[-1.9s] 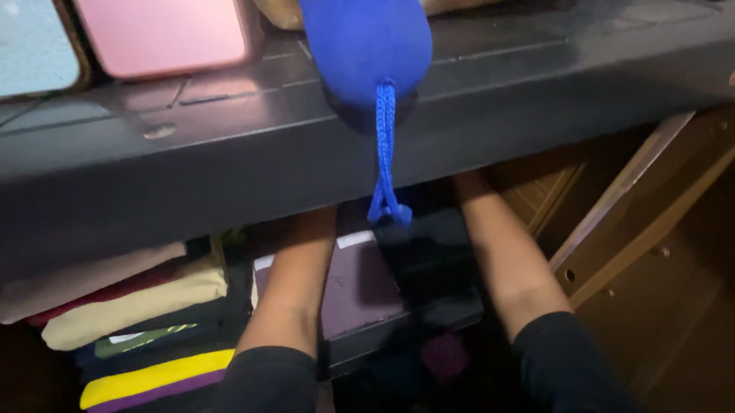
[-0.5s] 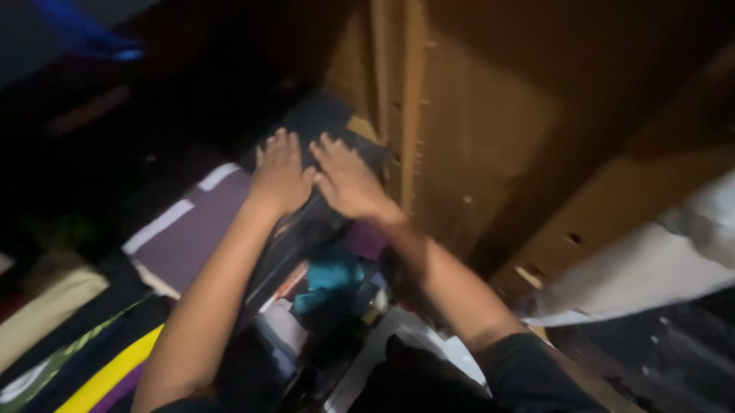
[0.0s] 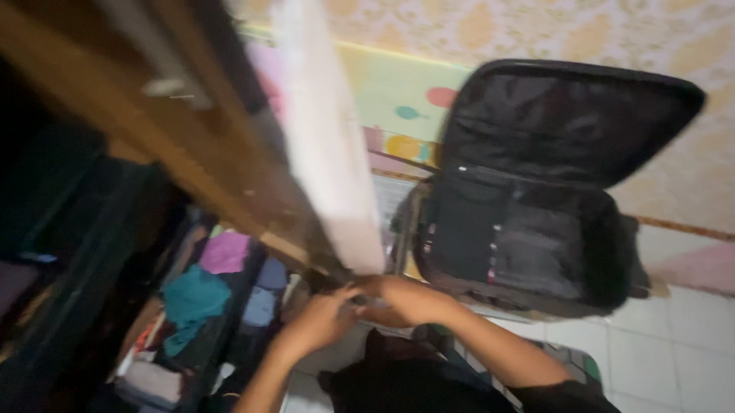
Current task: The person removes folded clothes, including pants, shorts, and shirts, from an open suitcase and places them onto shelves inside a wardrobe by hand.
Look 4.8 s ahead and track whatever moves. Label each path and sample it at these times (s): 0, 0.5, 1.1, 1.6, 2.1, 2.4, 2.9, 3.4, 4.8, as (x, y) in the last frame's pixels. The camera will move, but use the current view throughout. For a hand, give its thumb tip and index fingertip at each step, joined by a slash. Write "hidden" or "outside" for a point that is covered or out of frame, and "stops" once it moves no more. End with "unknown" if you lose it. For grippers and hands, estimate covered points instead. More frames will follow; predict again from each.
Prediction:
folded plain black shirt: (465, 227) (465, 227) (470, 218) (479, 211) (471, 230) (474, 254) (485, 243) (455, 259) outside
left hand: (359, 308)/(357, 292) (460, 250)/(449, 245) (455, 264)/(446, 250) (461, 230)/(458, 228) (429, 219)/(458, 226) (446, 223)/(456, 231) (463, 232)/(456, 223) (417, 263)/(416, 250) outside
right hand: (362, 314)/(345, 297) (512, 252)/(510, 250) (497, 263)/(504, 252) (489, 243)/(481, 220) (493, 275)/(476, 259) (490, 317)/(471, 300) (522, 235)/(509, 226) (491, 264)/(482, 256) (61, 47)/(40, 32)

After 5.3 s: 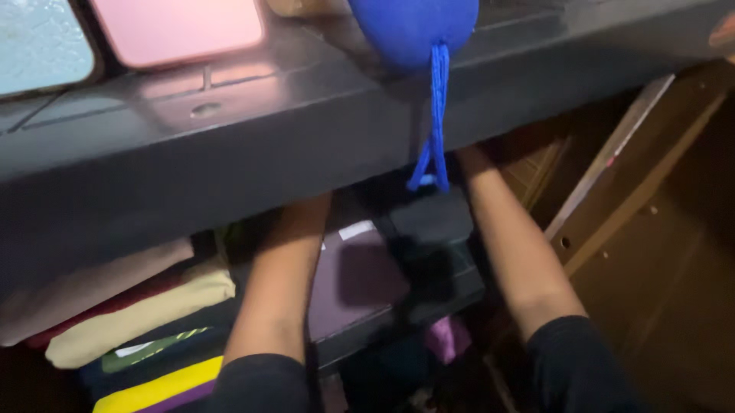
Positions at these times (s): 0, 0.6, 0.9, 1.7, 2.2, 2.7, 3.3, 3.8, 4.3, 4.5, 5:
folded plain black shirt: (423, 212) (414, 222) (443, 195) stops
left hand: (342, 131)/(333, 116) (386, 154)/(383, 141) (429, 161)/(427, 157) outside/(551, 363) outside outside outside outside outside outside outside
right hand: (426, 111)/(429, 92) (421, 153)/(425, 131) (426, 163)/(428, 153) (534, 399)/(533, 350) outside outside outside outside outside outside outside

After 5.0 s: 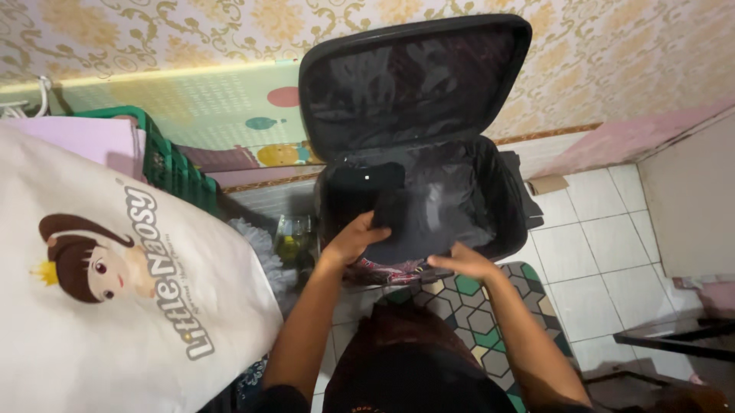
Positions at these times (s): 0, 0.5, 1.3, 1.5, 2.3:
dark gray T-shirt with red anniversary print: (411, 235) (389, 239) (155, 354) (53, 386) outside
left hand: (389, 230)/(396, 217) (347, 252)/(354, 234) (92, 396)/(98, 368) outside outside
right hand: (432, 264)/(431, 262) (444, 251)/(427, 259) (216, 327)/(203, 327) (124, 332)/(120, 328) outside

